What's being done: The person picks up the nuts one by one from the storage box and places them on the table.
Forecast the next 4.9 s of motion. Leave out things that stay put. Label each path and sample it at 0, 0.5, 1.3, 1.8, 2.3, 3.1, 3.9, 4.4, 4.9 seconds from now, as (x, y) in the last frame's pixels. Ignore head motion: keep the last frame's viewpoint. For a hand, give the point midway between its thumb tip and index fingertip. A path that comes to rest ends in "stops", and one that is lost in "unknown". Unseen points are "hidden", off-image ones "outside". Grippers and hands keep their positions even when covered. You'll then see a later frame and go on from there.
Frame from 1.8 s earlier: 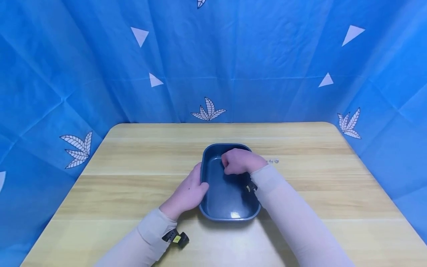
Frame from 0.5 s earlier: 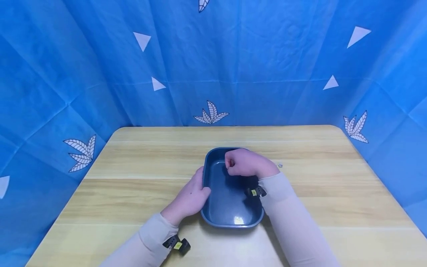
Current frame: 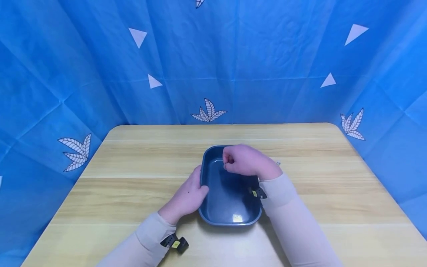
small silver hex nut: (225, 165) (229, 160) (251, 151) (261, 154) (266, 160) (266, 168) stops
right hand: (223, 166) (228, 161) (252, 152) (261, 153) (267, 161) (269, 169) (268, 170) (266, 164) (263, 158)

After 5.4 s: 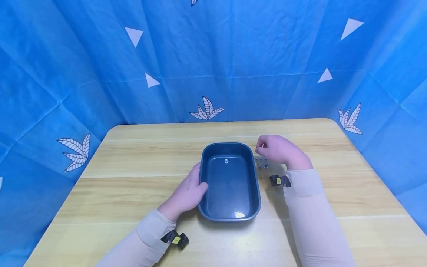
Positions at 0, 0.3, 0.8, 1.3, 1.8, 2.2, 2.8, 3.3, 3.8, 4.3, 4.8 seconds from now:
right hand: (256, 150) (254, 148) (246, 149) (234, 154) (223, 156) (215, 160) (219, 163) (220, 167) (225, 169) (231, 168) (231, 169)

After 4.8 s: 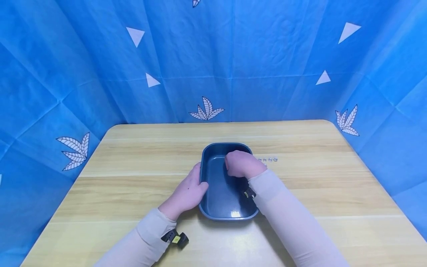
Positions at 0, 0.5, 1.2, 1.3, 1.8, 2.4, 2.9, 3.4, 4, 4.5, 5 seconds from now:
small silver hex nut: hidden hidden hidden hidden (226, 163) (235, 159) (243, 156) (254, 153) (265, 154) (269, 158) (269, 163)
right hand: (230, 169) (227, 172) (223, 167) (223, 166) (226, 165) (235, 160) (243, 157) (255, 151) (266, 153) (272, 159) (270, 164)

